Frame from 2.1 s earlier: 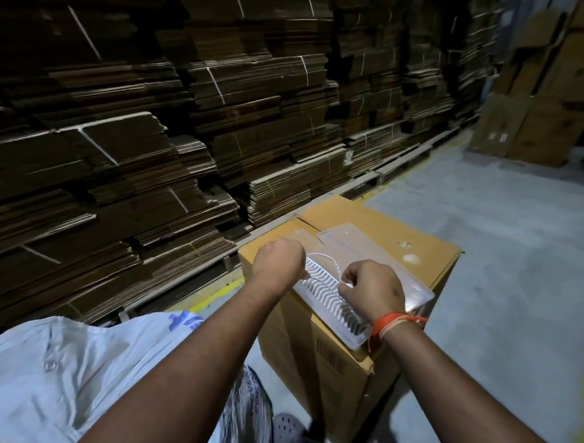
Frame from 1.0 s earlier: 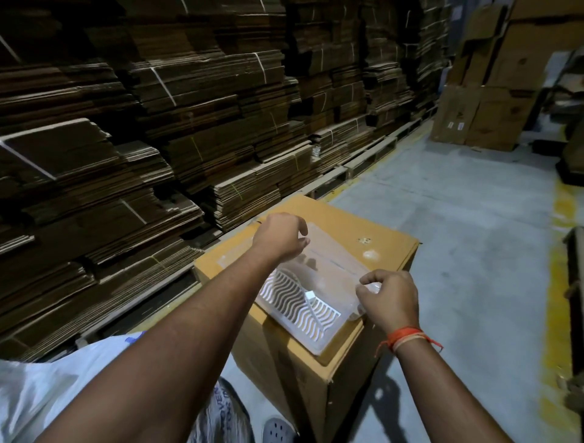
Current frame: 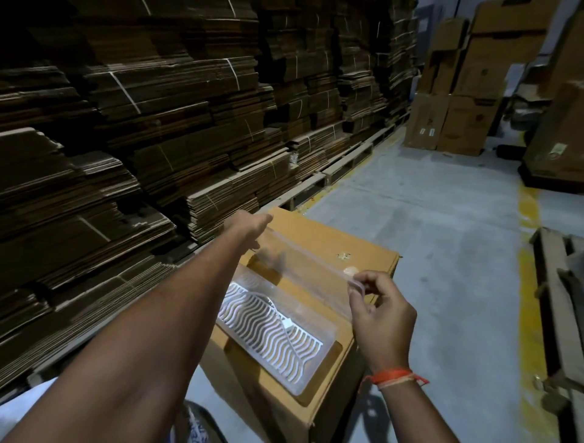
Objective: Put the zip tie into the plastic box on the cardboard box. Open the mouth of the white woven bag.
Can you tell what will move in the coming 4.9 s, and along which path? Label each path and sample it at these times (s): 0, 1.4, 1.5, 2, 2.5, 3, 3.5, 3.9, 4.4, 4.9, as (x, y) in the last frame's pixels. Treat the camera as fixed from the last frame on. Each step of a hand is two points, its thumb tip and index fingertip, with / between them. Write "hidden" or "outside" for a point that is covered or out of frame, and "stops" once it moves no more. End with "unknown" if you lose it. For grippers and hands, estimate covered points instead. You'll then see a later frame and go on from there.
translucent plastic lid: (307, 271) (258, 316) (260, 317) (259, 316) (264, 314) (268, 314) (219, 292) stops
white woven bag: (27, 409) (27, 409) (27, 409) (27, 409) (27, 409) (27, 409) (27, 409) (27, 409) outside outside
left hand: (269, 214)/(257, 229) (195, 268)/(192, 266) (196, 273)/(193, 270) (187, 280)/(188, 277) (221, 261)/(227, 256) (223, 259)/(229, 256) (140, 357)/(144, 342) outside outside outside
right hand: (351, 286)/(356, 278) (278, 346)/(294, 329) (278, 352)/(292, 336) (299, 369)/(298, 360) (319, 323)/(320, 318) (322, 320)/(324, 315) (279, 380)/(280, 365) outside outside outside

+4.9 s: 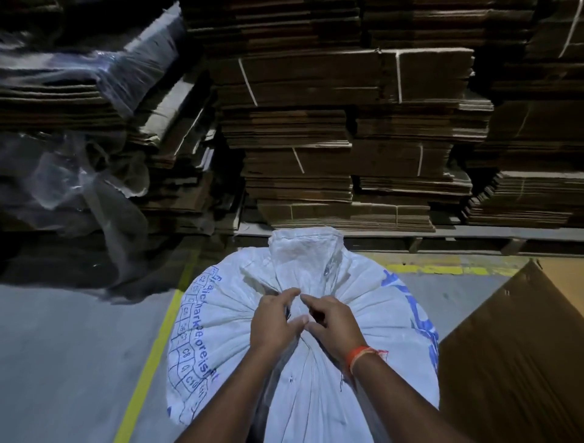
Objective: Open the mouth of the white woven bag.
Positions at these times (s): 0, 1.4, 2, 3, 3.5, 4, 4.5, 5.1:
white woven bag: (302, 336) (307, 377) (308, 385) (307, 385) (304, 380) (304, 379) (308, 384) (311, 392)
left hand: (307, 318)/(300, 288) outside (283, 339)/(290, 309) (286, 334)/(292, 324) (337, 358)/(347, 347) (315, 352)/(313, 337) (233, 380)/(232, 358) (170, 427)/(181, 421)
right hand: (308, 323)/(300, 295) outside (359, 441)/outside (387, 364)/(388, 378) (330, 309)/(337, 267) (381, 340)/(374, 324) (428, 392)/(424, 362) (449, 434)/(451, 390)

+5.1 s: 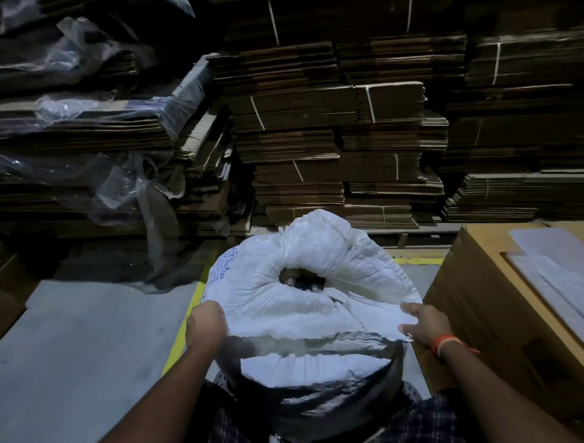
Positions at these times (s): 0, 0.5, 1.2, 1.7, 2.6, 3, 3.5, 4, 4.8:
white woven bag: (308, 327) (305, 318) (302, 303) (302, 302) (307, 300) (306, 296) (305, 306) (305, 314) (305, 332)
left hand: (214, 331)/(220, 330) (255, 279)/(248, 270) (262, 264)/(263, 254) (288, 286)/(289, 264) (218, 292)/(225, 291) (230, 265)/(227, 256) (313, 324)/(295, 293) (293, 329)/(298, 316) (284, 364)/(288, 359)
right hand: (400, 334)/(404, 312) (365, 287)/(365, 270) (311, 249)/(307, 242) (320, 278)/(309, 269) (365, 250)/(361, 250) (348, 262)/(346, 259) (339, 306)/(336, 292) (333, 320)/(355, 317) (342, 347)/(365, 356)

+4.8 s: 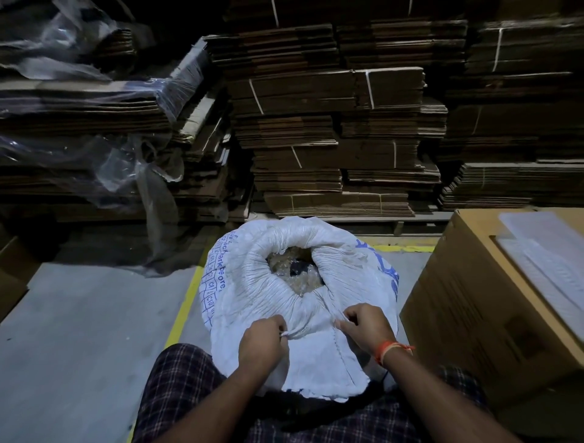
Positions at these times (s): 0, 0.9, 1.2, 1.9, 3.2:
white woven bag: (300, 309) (301, 298) (301, 295) (301, 299) (303, 280)
left hand: (280, 337)/(284, 333) (262, 276)/(261, 254) (274, 281)/(270, 254) (224, 280)/(234, 271) (263, 255)/(283, 241)
right hand: (335, 322)/(357, 331) (330, 282)/(327, 261) (325, 285)/(320, 275) (365, 271)/(363, 269) (330, 247)/(318, 239)

